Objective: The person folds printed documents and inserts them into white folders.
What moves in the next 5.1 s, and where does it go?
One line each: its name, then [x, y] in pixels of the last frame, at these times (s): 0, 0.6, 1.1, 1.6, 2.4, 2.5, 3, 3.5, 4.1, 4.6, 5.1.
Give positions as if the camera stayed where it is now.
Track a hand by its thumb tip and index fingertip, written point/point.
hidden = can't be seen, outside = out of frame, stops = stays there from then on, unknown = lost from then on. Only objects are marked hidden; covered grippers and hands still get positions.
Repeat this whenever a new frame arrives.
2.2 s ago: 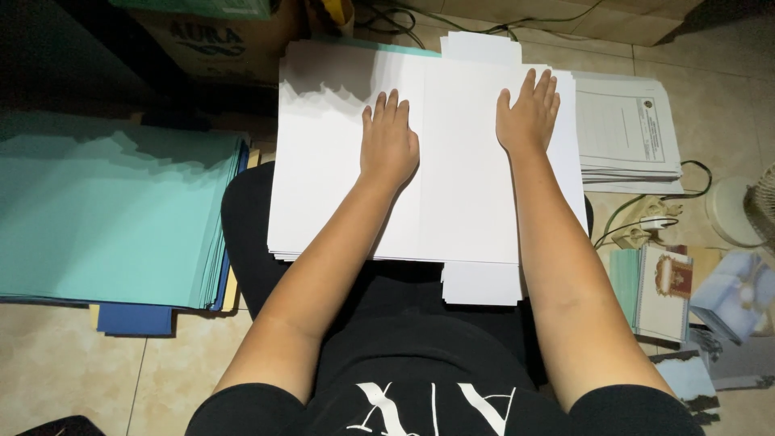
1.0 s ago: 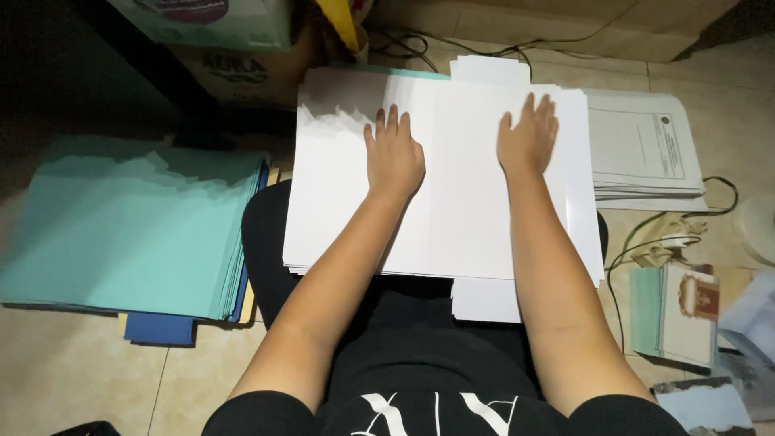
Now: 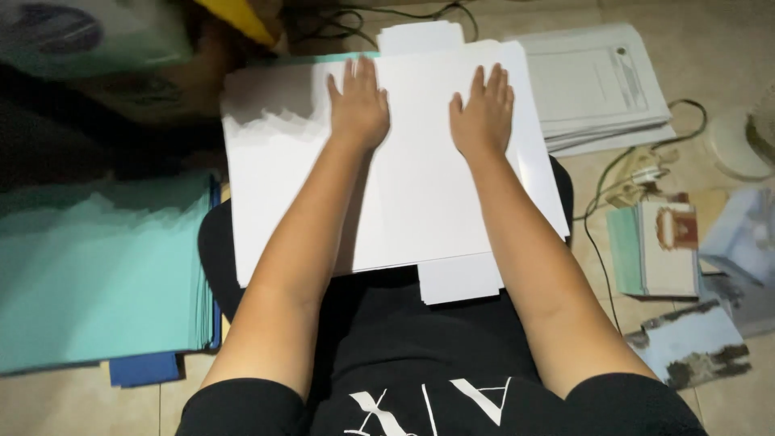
white folder with printed cover: [587, 80] [587, 80] [587, 80] [587, 80] [587, 80] [587, 80] [592, 76] [599, 85] [579, 31] [454, 128] [455, 128]
left hand: [382, 92]/[367, 61] [389, 166]/[378, 130] [387, 122]/[373, 91] [383, 119]/[370, 92] [379, 121]/[365, 90] [381, 120]/[366, 87] [381, 116]/[366, 91] [381, 120]/[368, 94] [374, 155]/[374, 127] [376, 156]/[382, 129] [386, 160]/[386, 131]
right hand: [459, 97]/[484, 70] [451, 96]/[477, 70] [462, 155]/[491, 123] [449, 152]/[477, 120] [551, 90]/[554, 75] [535, 121]/[536, 110] [534, 121]/[534, 118] [605, 140]/[589, 146] [599, 164]/[614, 108] [537, 197]/[540, 170] [542, 188]/[538, 168]

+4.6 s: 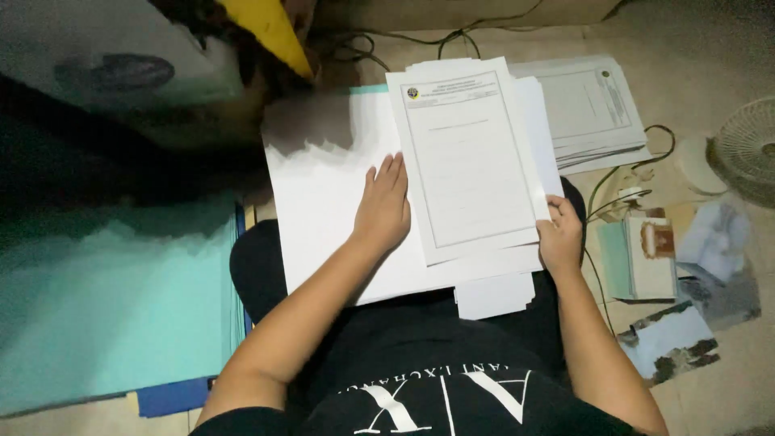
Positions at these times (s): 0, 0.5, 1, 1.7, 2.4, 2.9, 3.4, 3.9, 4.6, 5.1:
white folder with printed cover: [466, 161] [469, 161] [471, 151] [471, 172] [472, 171] [479, 183] [472, 185] [474, 187] [467, 191] [415, 208]
left hand: [400, 191]/[404, 164] [408, 194]/[406, 165] [407, 194]/[402, 167] [355, 209]/[343, 184] [293, 242]/[257, 226] [440, 312]/[439, 310] [420, 222]/[407, 187] [421, 222]/[407, 184] [413, 224]/[408, 192] [244, 189]/[240, 162]
right hand: [542, 224]/[544, 198] [548, 216]/[542, 197] [534, 216]/[547, 190] [531, 214]/[533, 207] [538, 205]/[541, 205] [543, 222]/[553, 192] [543, 224]/[547, 193] [547, 225]/[549, 196] [457, 219]/[442, 195] [410, 251]/[408, 211]

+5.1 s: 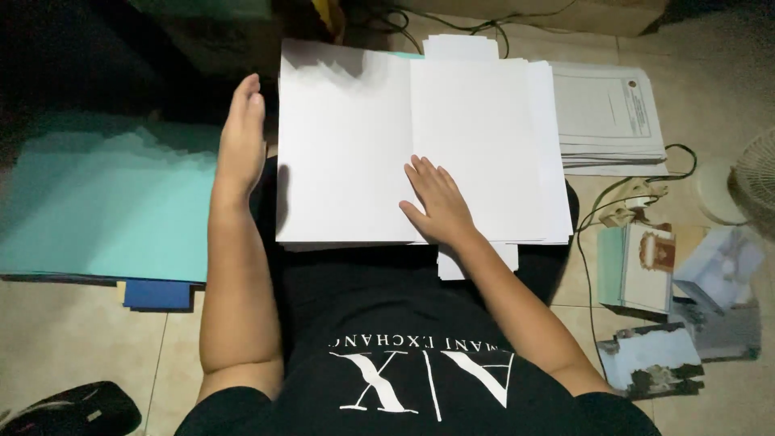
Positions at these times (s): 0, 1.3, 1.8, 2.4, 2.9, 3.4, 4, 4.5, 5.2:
left hand: [254, 100]/[256, 80] [393, 129]/[389, 106] [389, 129]/[385, 107] [390, 130]/[387, 107] [393, 131]/[384, 107] [424, 190]/[423, 158] [425, 119]/[416, 89] [419, 182]/[416, 151] [416, 117]/[410, 90]
right hand: [403, 203]/[408, 166] [404, 165]/[408, 135] [399, 119]/[407, 91] [398, 116]/[404, 87] [473, 116]/[496, 95] [480, 118]/[502, 99] [480, 119]/[501, 100] stops

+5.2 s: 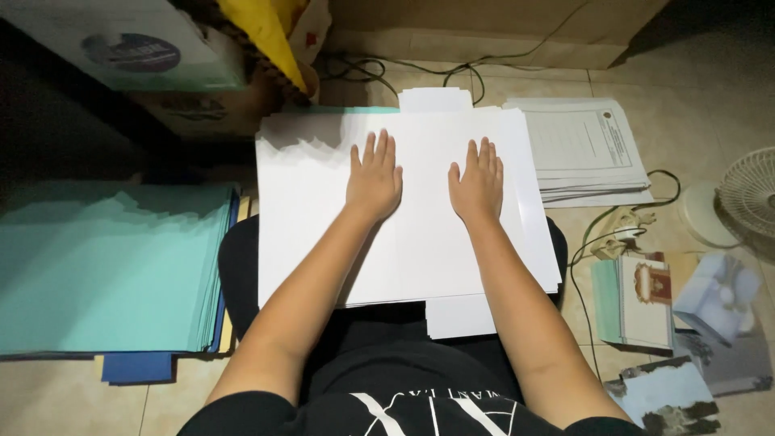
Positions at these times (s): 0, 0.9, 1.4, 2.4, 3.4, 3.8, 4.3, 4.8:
left hand: [398, 166]/[390, 141] [370, 177]/[372, 150] [368, 174]/[373, 150] [368, 172]/[368, 147] [368, 172]/[369, 148] [410, 249]/[415, 217] [404, 145]/[395, 119] [400, 191]/[394, 164]
right hand: [455, 166]/[474, 146] [380, 142]/[382, 114] [387, 215]/[390, 183] [386, 204]/[388, 173] [462, 151]/[483, 130] [473, 160]/[494, 144] [473, 164]/[493, 146] [466, 163]/[485, 146]

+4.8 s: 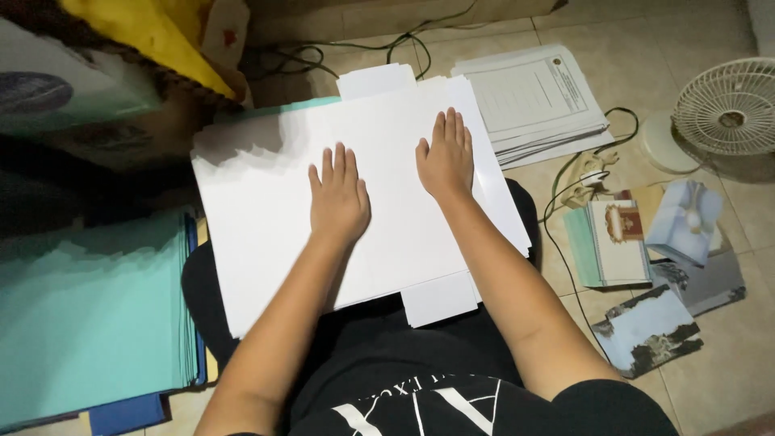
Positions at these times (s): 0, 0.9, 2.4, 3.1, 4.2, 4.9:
white folder with printed cover: [530, 96] [530, 96] [530, 96] [530, 96] [535, 95] [535, 114]
left hand: [359, 183]/[349, 155] [339, 186]/[342, 158] [381, 172]/[370, 146] [365, 155]/[351, 129] stops
right hand: [424, 141]/[442, 118] [368, 117]/[374, 89] [425, 162]/[450, 138] [422, 149]/[445, 121] [496, 141]/[499, 136] [523, 166]/[524, 166]

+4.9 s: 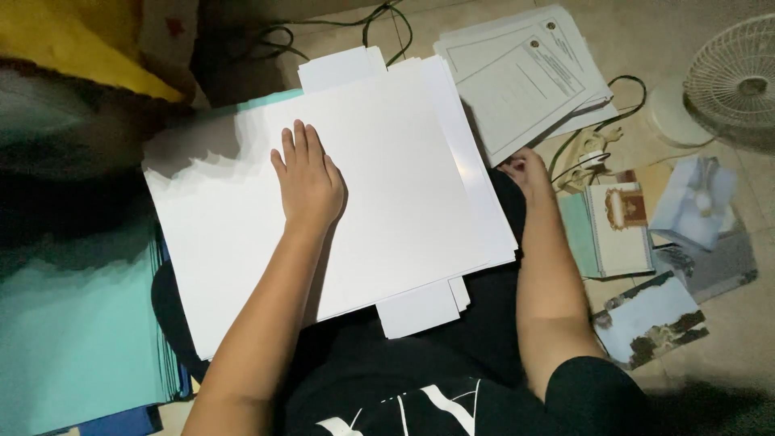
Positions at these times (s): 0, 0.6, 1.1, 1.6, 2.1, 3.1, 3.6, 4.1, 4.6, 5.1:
white folder with printed cover: [523, 94] [552, 47] [395, 194] [384, 196] [381, 199] [305, 231] [316, 214] [307, 220] [307, 225] [313, 221]
left hand: [325, 159]/[310, 130] [322, 166]/[312, 138] [317, 213]/[307, 180] [334, 228]/[319, 182] [336, 227]/[319, 182] [252, 233]/[266, 202] [299, 195]/[282, 169] [290, 197]/[281, 168] [284, 200]/[281, 168] [283, 199]/[279, 169]
right hand: [512, 152]/[514, 151] [562, 137]/[575, 109] [482, 231]/[483, 187] [469, 233]/[472, 187] [465, 224]/[477, 189] [335, 268]/[330, 222] [335, 262]/[329, 220] [305, 175]/[304, 138] [312, 222]/[313, 184] [284, 152]/[291, 114]

